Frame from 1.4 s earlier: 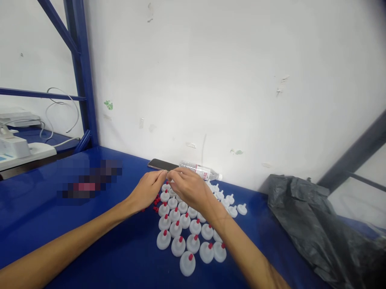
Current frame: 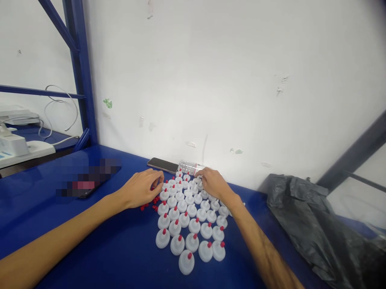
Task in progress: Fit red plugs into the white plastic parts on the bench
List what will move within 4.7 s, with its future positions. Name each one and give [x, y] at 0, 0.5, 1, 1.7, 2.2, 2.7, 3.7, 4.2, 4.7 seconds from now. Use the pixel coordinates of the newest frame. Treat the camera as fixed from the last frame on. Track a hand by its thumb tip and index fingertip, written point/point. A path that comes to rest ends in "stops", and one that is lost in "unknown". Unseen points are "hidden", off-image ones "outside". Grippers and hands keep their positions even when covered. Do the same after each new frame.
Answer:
white plastic cap: [198, 181] [198, 180] [173, 184] [181, 178] hidden hidden hidden hidden hidden
white plastic cap: hidden hidden hidden [172, 191] [169, 191] [168, 194] [172, 187] [173, 181] [185, 167]
small red plug: hidden [163, 187] [163, 177] hidden hidden hidden hidden hidden hidden
left hand: [159, 185]/[158, 187] [166, 190]/[164, 192] [170, 178]/[167, 181] [162, 189]/[163, 193] [154, 194]/[154, 198] [155, 186]/[156, 193] [159, 183]/[163, 186] [165, 179]/[163, 185] [161, 168]/[153, 181]
right hand: [205, 178]/[195, 178] [203, 176]/[193, 177] [166, 187]/[164, 183] [175, 176]/[174, 177] [166, 188]/[166, 191] [166, 191]/[164, 196] [174, 186]/[171, 186] [169, 185]/[164, 174] [189, 168]/[180, 169]

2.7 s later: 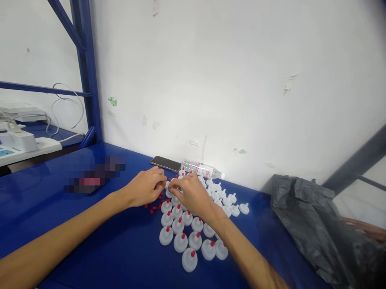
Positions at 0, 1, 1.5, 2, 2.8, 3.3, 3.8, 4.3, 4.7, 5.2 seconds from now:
white plastic cap: [171, 192] [175, 185] [176, 180] [188, 165] hidden hidden hidden hidden hidden hidden
white plastic cap: hidden hidden hidden hidden [179, 187] [181, 186] [176, 179] [185, 168] [196, 173] hidden
left hand: [158, 184]/[159, 191] [163, 181]/[166, 184] [169, 177]/[166, 183] [165, 166]/[156, 179] [156, 185]/[157, 187] [157, 177]/[158, 182] [170, 179]/[167, 181] [162, 167]/[159, 183] [156, 176]/[156, 182] [156, 183]/[157, 188]
right hand: [169, 189]/[167, 194] [177, 184]/[174, 185] [172, 183]/[167, 173] [192, 166]/[184, 167] [175, 186]/[175, 185] [179, 182]/[178, 184] [175, 183]/[163, 168] [190, 171]/[179, 165] [191, 173]/[189, 174] [184, 181]/[181, 182]

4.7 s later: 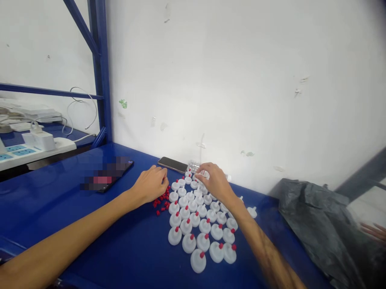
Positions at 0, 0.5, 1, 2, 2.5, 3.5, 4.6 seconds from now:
white plastic cap: hidden [196, 184] [196, 182] [180, 175] [195, 176] hidden hidden
white plastic cap: hidden hidden hidden hidden hidden [196, 184] [182, 183]
left hand: [163, 177]/[163, 183] [163, 183]/[164, 188] [164, 178]/[166, 184] [173, 169]/[166, 183] [166, 179]/[167, 183] [164, 183]/[169, 183] [177, 178]/[175, 185]
right hand: [197, 174]/[195, 175] [191, 182]/[188, 183] [192, 180]/[192, 187] [187, 174]/[174, 167] [195, 175]/[193, 175] [194, 177]/[192, 185] [181, 185]/[171, 185]

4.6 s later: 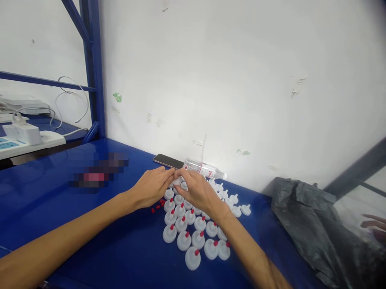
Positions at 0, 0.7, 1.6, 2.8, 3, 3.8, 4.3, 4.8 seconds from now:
white plastic cap: [178, 181] [194, 174] hidden hidden hidden hidden hidden hidden
white plastic cap: hidden hidden [196, 184] [181, 180] [179, 177] [179, 178] hidden hidden
left hand: [173, 175]/[171, 182] [165, 169]/[160, 178] [160, 179]/[160, 184] [174, 177]/[172, 184] [174, 172]/[169, 183] [160, 182]/[160, 184] [158, 181]/[160, 185] [166, 180]/[168, 178]
right hand: [177, 183]/[167, 182] [199, 178]/[188, 173] [193, 185]/[192, 186] [176, 184]/[171, 178] [177, 180]/[169, 175] [175, 174]/[176, 176] [172, 173]/[171, 173] [178, 174]/[175, 176]

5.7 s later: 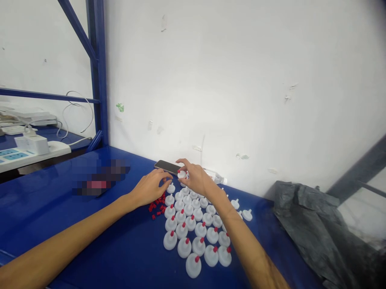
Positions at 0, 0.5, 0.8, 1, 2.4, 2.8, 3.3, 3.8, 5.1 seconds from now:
white plastic cap: [182, 174] [175, 178] [186, 171] [191, 168] hidden hidden hidden hidden hidden
white plastic cap: hidden hidden hidden hidden [184, 173] [173, 176] [172, 172] [191, 171] hidden
left hand: [169, 180]/[172, 181] [170, 175]/[168, 185] [168, 165]/[158, 178] [165, 166]/[154, 177] [167, 174]/[168, 178] [168, 173]/[165, 181] [170, 167]/[162, 181] [158, 174]/[158, 181] [157, 181]/[161, 186]
right hand: [181, 180]/[173, 164] [175, 183]/[165, 167] [179, 172]/[171, 173] [188, 169]/[185, 166] [182, 173]/[178, 171] [169, 182]/[166, 173] [174, 173]/[167, 171] [190, 169]/[189, 170] [182, 175]/[182, 178]

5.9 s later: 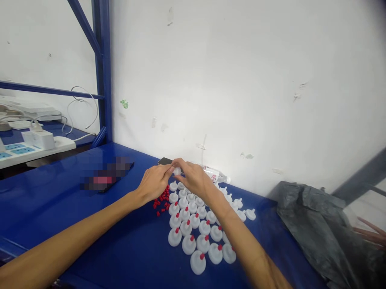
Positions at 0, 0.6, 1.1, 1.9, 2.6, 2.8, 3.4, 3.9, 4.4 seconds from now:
white plastic cap: [177, 171] [193, 171] [191, 172] hidden hidden hidden hidden hidden hidden
white plastic cap: hidden hidden hidden [225, 189] [193, 196] [201, 192] hidden hidden hidden
white plastic cap: hidden hidden hidden hidden hidden hidden hidden [178, 202] [172, 208]
left hand: [171, 168]/[168, 178] [163, 173]/[164, 179] [161, 179]/[166, 179] [175, 201]/[167, 207] [186, 189]/[178, 202] [176, 171]/[166, 186] [172, 208]/[169, 212] [160, 204]/[164, 205] [167, 188]/[168, 195]
right hand: [175, 177]/[166, 166] [193, 168]/[190, 170] [192, 171]/[187, 171] [222, 183]/[216, 183] [192, 199]/[184, 187] [207, 190]/[197, 180] [211, 189]/[206, 188] [176, 197]/[172, 202] [172, 202]/[172, 208]

